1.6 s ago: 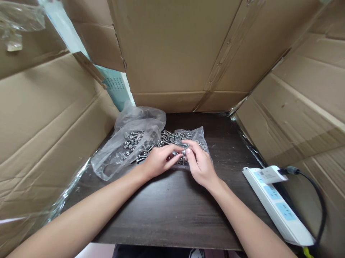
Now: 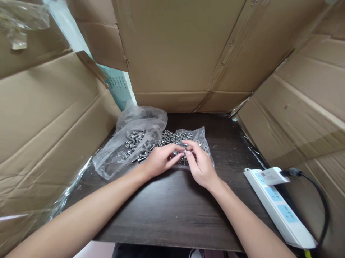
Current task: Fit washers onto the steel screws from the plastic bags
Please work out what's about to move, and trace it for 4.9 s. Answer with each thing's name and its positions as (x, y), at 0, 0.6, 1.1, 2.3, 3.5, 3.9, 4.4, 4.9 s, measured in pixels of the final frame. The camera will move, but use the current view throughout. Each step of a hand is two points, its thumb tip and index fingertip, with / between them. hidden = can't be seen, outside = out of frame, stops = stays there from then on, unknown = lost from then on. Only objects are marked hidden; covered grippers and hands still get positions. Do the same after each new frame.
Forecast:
steel screw: hidden hidden hidden hidden hidden hidden (177, 146) (179, 153)
left hand: (182, 155)/(184, 151) (181, 154)/(183, 151) (182, 155)/(184, 151) (184, 161)/(187, 150) (173, 155)/(175, 152) (174, 151)/(174, 150) (175, 149)/(176, 148) (178, 155)/(180, 154)
right hand: (188, 151)/(182, 143) (187, 153)/(182, 142) (187, 152)/(183, 143) (186, 153)/(181, 145) (187, 155)/(179, 153) (190, 152)/(186, 152) (188, 151)/(181, 147) (185, 152)/(181, 149)

